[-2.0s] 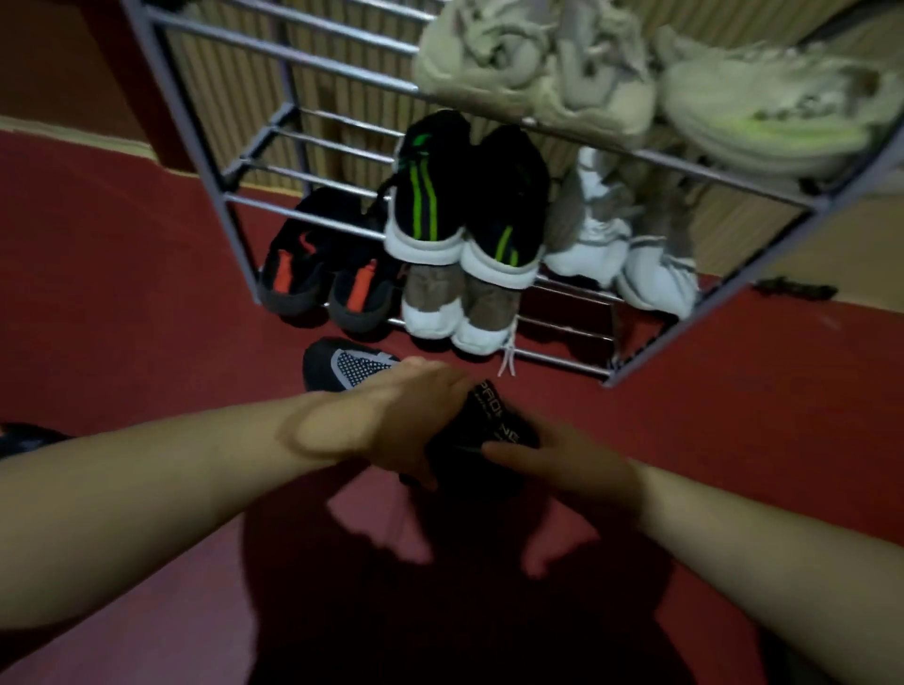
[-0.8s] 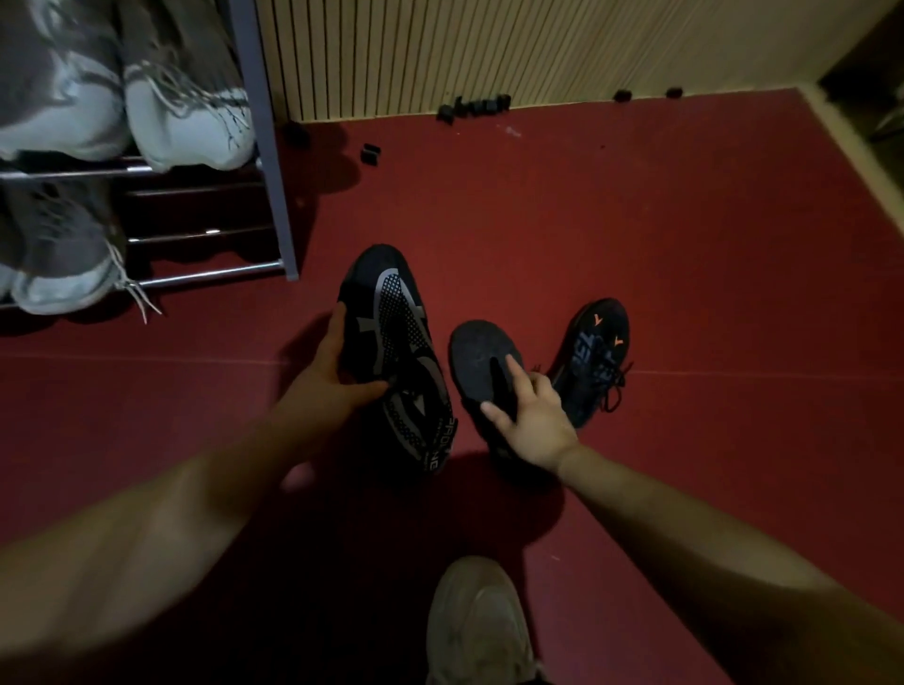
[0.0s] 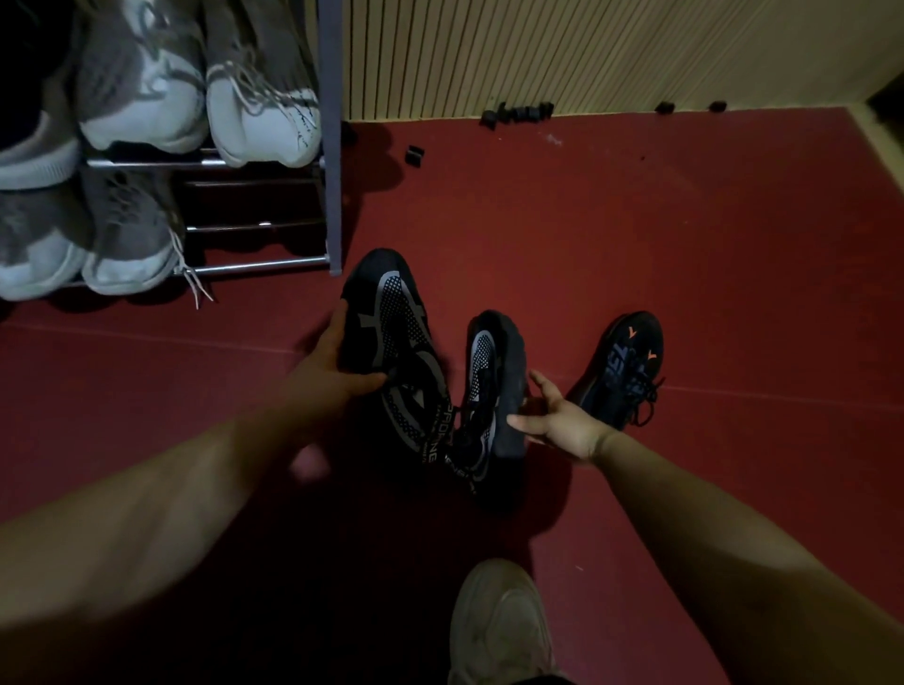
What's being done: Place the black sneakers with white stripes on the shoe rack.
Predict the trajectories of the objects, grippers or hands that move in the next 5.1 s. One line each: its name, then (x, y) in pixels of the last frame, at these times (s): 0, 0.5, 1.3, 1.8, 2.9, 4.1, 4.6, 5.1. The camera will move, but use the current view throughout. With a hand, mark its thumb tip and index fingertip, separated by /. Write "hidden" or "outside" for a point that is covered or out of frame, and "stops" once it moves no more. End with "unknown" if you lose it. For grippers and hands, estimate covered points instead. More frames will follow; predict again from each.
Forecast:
black sneaker with white stripes: (397, 356) (414, 379) (404, 371) (377, 367) (132, 177) outside hidden hidden
black sneaker with white stripes: (493, 405) (523, 410) (522, 411) (453, 385) (351, 206) outside hidden hidden
left hand: (381, 383)/(361, 298) (399, 401)/(382, 314) (386, 392)/(370, 309) (360, 386)/(341, 304) (67, 217)/outside unknown
right hand: (504, 424)/(528, 374) (556, 405)/(571, 379) (498, 414)/(548, 362) (440, 397)/(479, 331) (291, 217)/(397, 61) unknown

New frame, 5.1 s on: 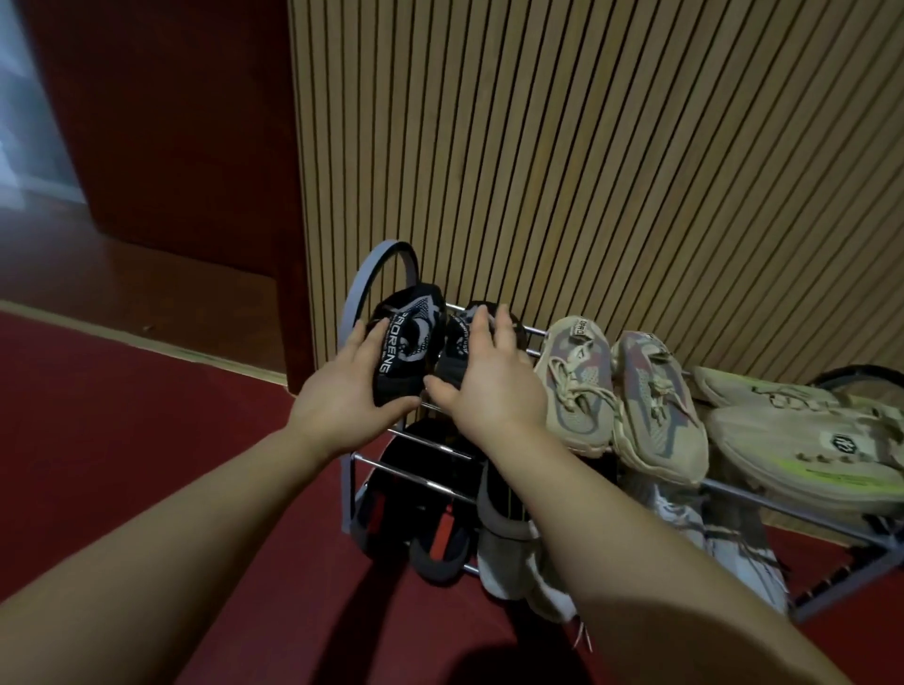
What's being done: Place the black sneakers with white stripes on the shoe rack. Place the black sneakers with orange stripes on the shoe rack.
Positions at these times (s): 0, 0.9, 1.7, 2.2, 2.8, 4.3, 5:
black sneaker with white stripes: (405, 340) (412, 345) (404, 360) (404, 360) (404, 360) (404, 360) hidden
black sneaker with white stripes: (473, 346) (480, 354) (476, 372) (476, 372) (476, 372) hidden hidden
left hand: (423, 394)/(389, 306) (406, 381)/(381, 324) (232, 648)/(190, 581) outside outside/(293, 620) outside outside
right hand: (427, 371)/(483, 296) (433, 380)/(480, 322) (313, 619)/(342, 530) outside/(342, 593) outside/(384, 601) outside outside

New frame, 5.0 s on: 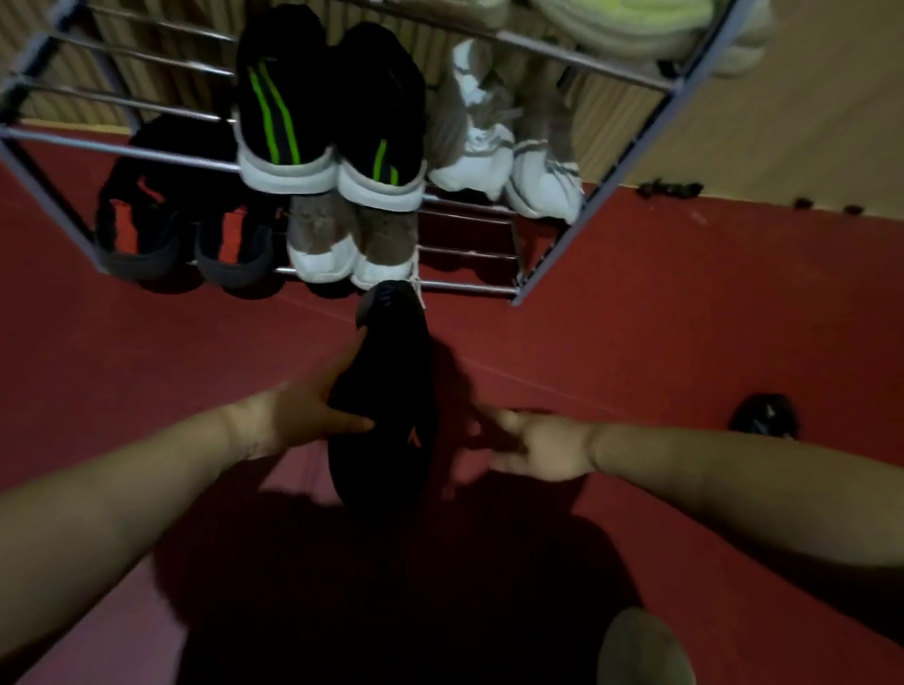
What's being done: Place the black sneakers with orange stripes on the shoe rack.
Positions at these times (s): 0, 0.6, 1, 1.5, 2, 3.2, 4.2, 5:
black sneaker with orange marks: (384, 400) (639, 384) (722, 397) (705, 388) (669, 359) (628, 379) (641, 407) (655, 388)
black sneaker with orange marks: (764, 421) (764, 421) (768, 448) (754, 445) (580, 448) hidden (573, 392) (561, 374)
left hand: (379, 435)/(373, 337) (587, 391)/(614, 314) (671, 412)/(681, 343) (668, 414)/(661, 339) (627, 385)/(619, 308) (627, 411)/(593, 332) (565, 447)/(545, 372) (557, 419)/(543, 337)
right hand: (485, 458)/(477, 394) (674, 452)/(703, 401) (712, 455)/(774, 461) (700, 450)/(775, 437) (646, 468)/(621, 395) (624, 402)/(612, 376) (623, 464)/(648, 410) (635, 436)/(651, 361)

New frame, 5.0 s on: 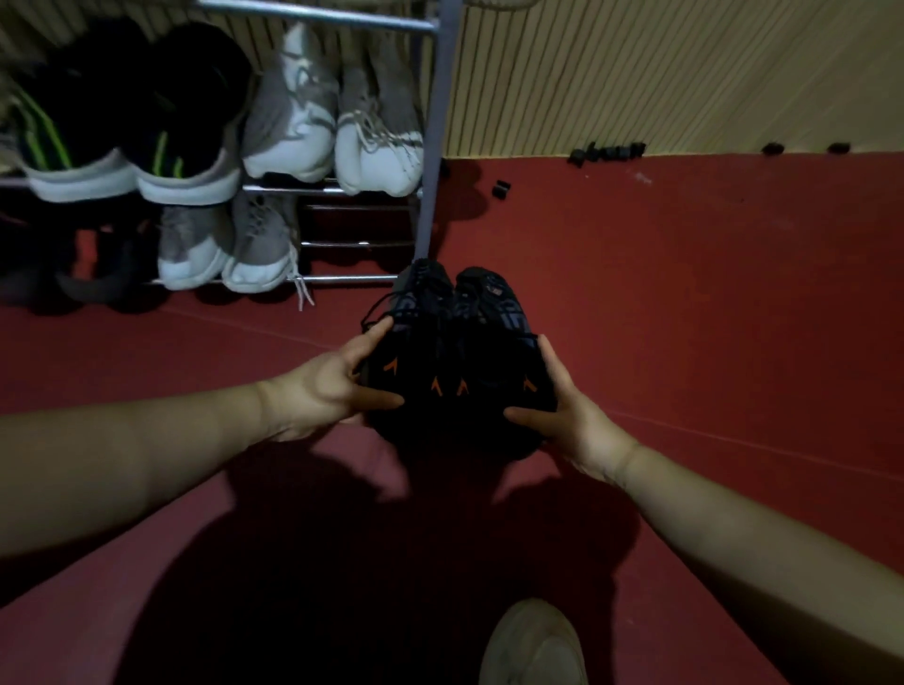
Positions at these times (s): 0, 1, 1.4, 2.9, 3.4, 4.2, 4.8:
black sneaker with orange marks: (499, 362) (370, 302) (386, 259) (376, 258) (385, 256) (365, 246) (365, 246)
black sneaker with orange marks: (417, 356) (273, 312) (316, 263) (302, 256) (314, 258) stops
left hand: (401, 403)/(397, 319) (255, 358)/(249, 275) (303, 294)/(295, 233) (305, 303)/(299, 257) (317, 305)/(303, 257) (250, 264)/(202, 220) (231, 233)/(216, 226)
right hand: (496, 416)/(533, 335) (370, 360)/(393, 280) (382, 299)/(405, 230) (354, 315)/(407, 263) (360, 305)/(415, 256) (307, 289)/(384, 235) (275, 261)/(342, 202)

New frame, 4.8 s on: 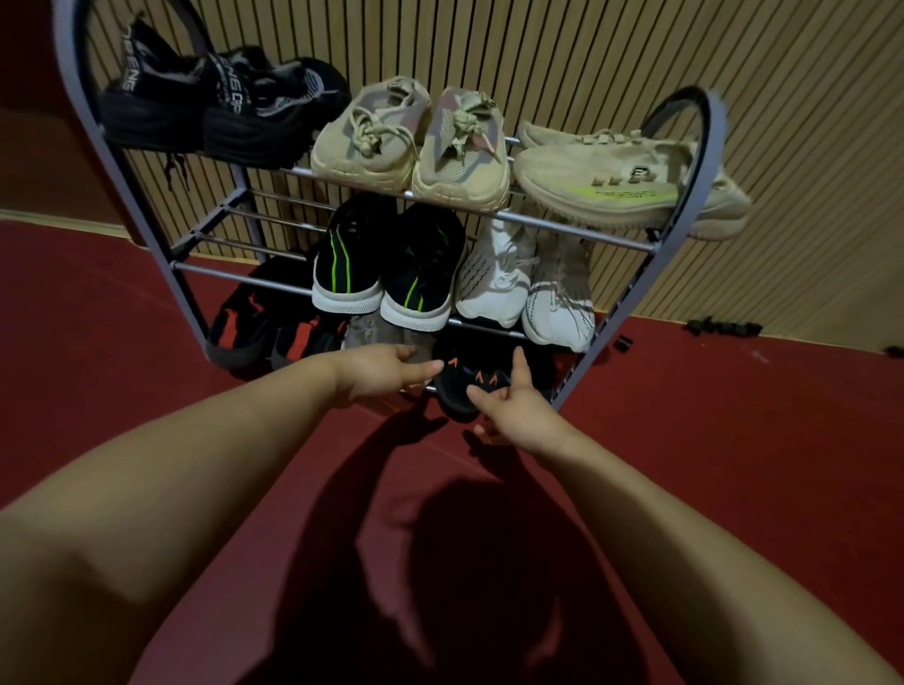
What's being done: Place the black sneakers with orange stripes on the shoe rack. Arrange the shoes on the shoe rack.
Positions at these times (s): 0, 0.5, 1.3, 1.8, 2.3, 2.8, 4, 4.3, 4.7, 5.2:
cream sneaker with lime stripe: (621, 185) (621, 185) (621, 185) (621, 185) (620, 171) (593, 141) (585, 6) (581, 107) (526, 122) (450, 64)
left hand: (446, 361)/(417, 346) (491, 351)/(476, 333) (603, 174)/(580, 107) (580, 222)/(581, 122) (595, 186)/(589, 117) (545, 148)/(560, 61) outside outside (531, 47)/(485, 13) (428, 67)/outside
right hand: (468, 388)/(523, 347) (491, 353)/(548, 315) (705, 157)/(702, 128) (682, 100)/(677, 102) (651, 98)/(669, 106) (624, 119)/(656, 86) (579, 15)/outside (631, 3)/outside (551, 77)/(572, 53) (550, 99)/(580, 30)

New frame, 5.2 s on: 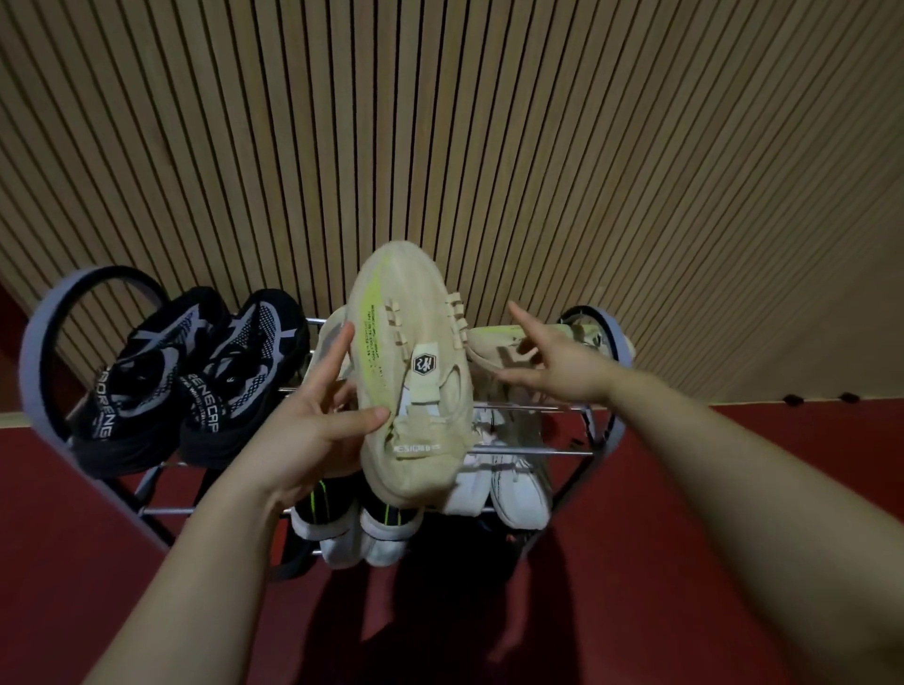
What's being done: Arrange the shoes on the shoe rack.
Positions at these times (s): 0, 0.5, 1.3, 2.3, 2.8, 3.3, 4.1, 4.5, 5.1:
cream sneaker with lime stripe: (410, 373) (398, 366) (411, 376) (449, 392) (479, 394) (494, 399) (509, 390) (502, 379) (502, 385)
cream sneaker with lime stripe: (544, 347) (533, 348) (529, 361) (553, 383) (559, 384) (570, 377) stops
left hand: (400, 429)/(361, 318) (387, 411)/(345, 316) (393, 421)/(337, 327) (427, 420)/(393, 336) (459, 422)/(420, 337) (475, 414)/(445, 343) (494, 365)/(447, 339) (495, 444)/(466, 362) (480, 452)/(464, 366)
right hand: (495, 371)/(508, 297) (559, 377)/(515, 305) (504, 384)/(522, 311) (514, 452)/(518, 363) (555, 487)/(502, 400) (542, 474)/(540, 355) (512, 483)/(516, 371) (520, 476)/(465, 391) (517, 479)/(470, 387)

